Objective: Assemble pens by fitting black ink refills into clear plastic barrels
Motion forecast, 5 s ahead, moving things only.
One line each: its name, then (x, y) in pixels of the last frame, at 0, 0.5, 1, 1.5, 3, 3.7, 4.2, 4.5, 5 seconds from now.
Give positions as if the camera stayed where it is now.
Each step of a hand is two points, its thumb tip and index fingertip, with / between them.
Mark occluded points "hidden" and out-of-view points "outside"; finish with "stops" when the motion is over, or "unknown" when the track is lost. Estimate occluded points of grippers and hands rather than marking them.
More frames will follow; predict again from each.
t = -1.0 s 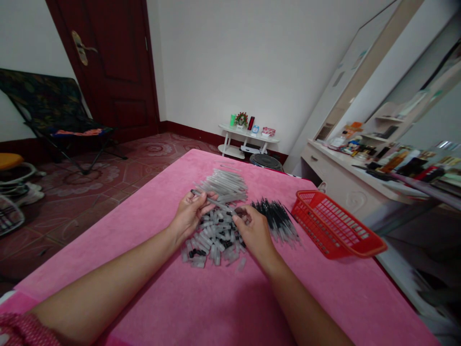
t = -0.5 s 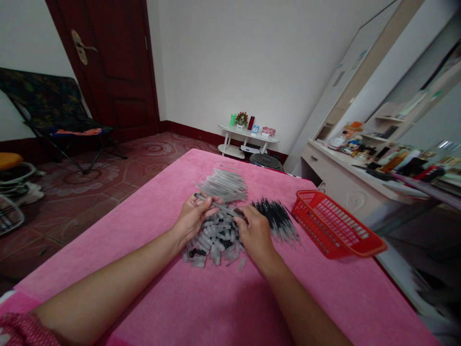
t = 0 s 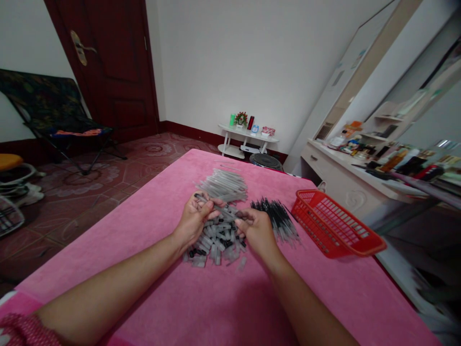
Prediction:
clear plastic pen: (219, 208) (231, 207) hidden hidden hidden hidden hidden hidden hidden
left hand: (217, 202)/(208, 199) (227, 210)/(224, 197) (210, 198)/(213, 193) (206, 206)/(215, 202) (205, 202)/(212, 200) (210, 207)/(218, 205) (204, 200)/(210, 196) (205, 199)/(209, 196) (207, 204)/(214, 202)

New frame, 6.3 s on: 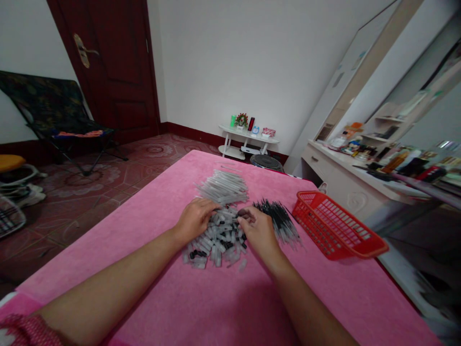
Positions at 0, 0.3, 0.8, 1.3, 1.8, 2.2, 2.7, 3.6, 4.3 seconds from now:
clear plastic pen barrel: (218, 206) (218, 206) (218, 206) (218, 207) (216, 207) (215, 207) (214, 208) (195, 189) (207, 196)
clear pen cap: hidden hidden hidden hidden hidden hidden hidden (241, 233) (236, 221)
left hand: (214, 212)/(222, 209) (214, 212)/(222, 209) (214, 212)/(223, 210) (214, 213)/(225, 210) (214, 212)/(224, 210) (216, 213)/(225, 211) (216, 213)/(226, 211) (204, 192)/(197, 189) (211, 196)/(208, 194)
right hand: (239, 219)/(237, 216) (240, 217)/(238, 217) (241, 218)/(238, 218) (243, 211)/(242, 226) (240, 214)/(242, 226) (240, 213)/(241, 226) (240, 213)/(243, 231) (240, 236)/(244, 237) (234, 229)/(236, 229)

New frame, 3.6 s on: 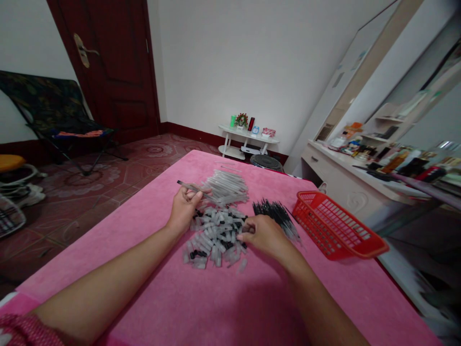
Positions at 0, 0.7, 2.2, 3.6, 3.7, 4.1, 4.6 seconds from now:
clear plastic pen barrel: (195, 189) (207, 196) (217, 210) hidden hidden hidden hidden
clear pen cap: (241, 234) (236, 221) (233, 218) hidden hidden hidden hidden
left hand: (205, 192)/(198, 189) (212, 196)/(208, 194) (224, 211)/(215, 210) (202, 202)/(208, 201) (202, 202)/(208, 201) (205, 207)/(208, 205) (200, 204)/(208, 201)
right hand: (240, 236)/(244, 237) (235, 230)/(236, 229) (238, 221)/(235, 220) (312, 201)/(313, 201) (298, 202)/(298, 203) (260, 224)/(262, 224) (265, 226)/(264, 228)

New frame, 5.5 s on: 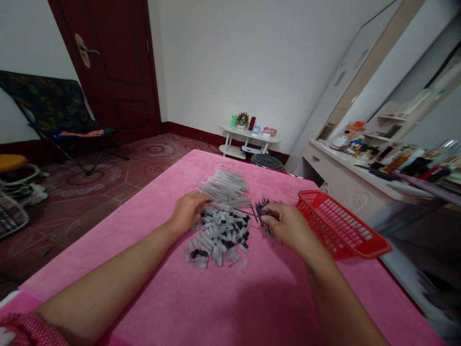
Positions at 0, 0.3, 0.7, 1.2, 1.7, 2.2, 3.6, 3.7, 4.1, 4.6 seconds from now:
small pen tip piece: hidden hidden hidden (251, 225) (250, 210) (246, 212) stops
left hand: (201, 206)/(212, 201) (204, 207)/(215, 204) (208, 201)/(212, 198) (209, 201)/(211, 197) (212, 208)/(219, 205) stops
right hand: (265, 217)/(260, 220) (264, 219)/(257, 221) (251, 212)/(250, 213) (251, 230)/(251, 231) (250, 214)/(248, 211) (248, 216)/(245, 212) (247, 216)/(247, 212) (247, 216)/(246, 213) (246, 215)/(245, 213) (246, 215)/(245, 220)

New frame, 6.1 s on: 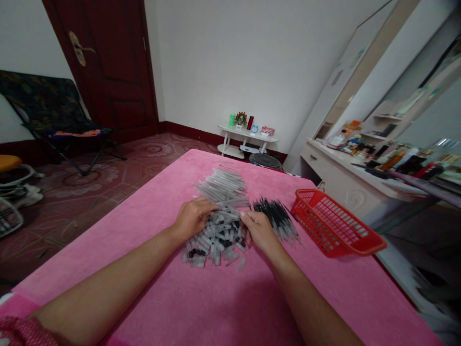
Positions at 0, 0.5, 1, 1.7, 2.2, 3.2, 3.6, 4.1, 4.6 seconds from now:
clear plastic pen barrel: (220, 208) (216, 203) (213, 201) (217, 203) (199, 188) (211, 201) (213, 203) (221, 209) (326, 195)
clear pen cap: hidden hidden hidden (248, 209) (244, 209) (233, 211) (234, 213) hidden hidden
left hand: (210, 212)/(220, 210) (203, 206)/(212, 202) (203, 204)/(210, 200) (205, 207)/(215, 203) (208, 198)/(206, 192) (221, 206)/(221, 205) (223, 209)/(219, 207) (232, 219)/(230, 215) (204, 199)/(207, 197)
right hand: (241, 212)/(242, 229) (246, 213)/(244, 217) (240, 220)/(234, 215) (248, 212)/(244, 207) (245, 212)/(240, 209) (237, 216)/(232, 212) (236, 219)/(231, 215) (230, 221)/(230, 229) (330, 203)/(331, 202)

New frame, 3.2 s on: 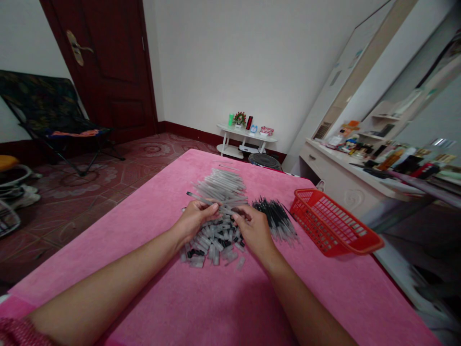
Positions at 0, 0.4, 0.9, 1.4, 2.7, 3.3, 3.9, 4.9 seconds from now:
clear plastic pen barrel: (210, 201) (211, 203) (219, 209) (324, 195) hidden hidden hidden hidden
clear plastic pen barrel: hidden hidden hidden hidden (204, 197) (208, 199) (211, 200) (214, 204)
black ink refill: hidden hidden hidden hidden hidden hidden (258, 207) (246, 215)
left hand: (219, 206)/(220, 205) (222, 209)/(218, 207) (231, 219)/(229, 215) (203, 199)/(206, 197) (200, 204)/(208, 200) (201, 202)/(205, 200) (202, 202)/(208, 199) (202, 202)/(209, 200)
right hand: (235, 216)/(230, 211) (234, 218)/(230, 215) (228, 221)/(228, 228) (328, 202)/(329, 201) (254, 218)/(251, 218) (255, 222)/(261, 220) (268, 216)/(266, 218) (257, 219)/(253, 220)

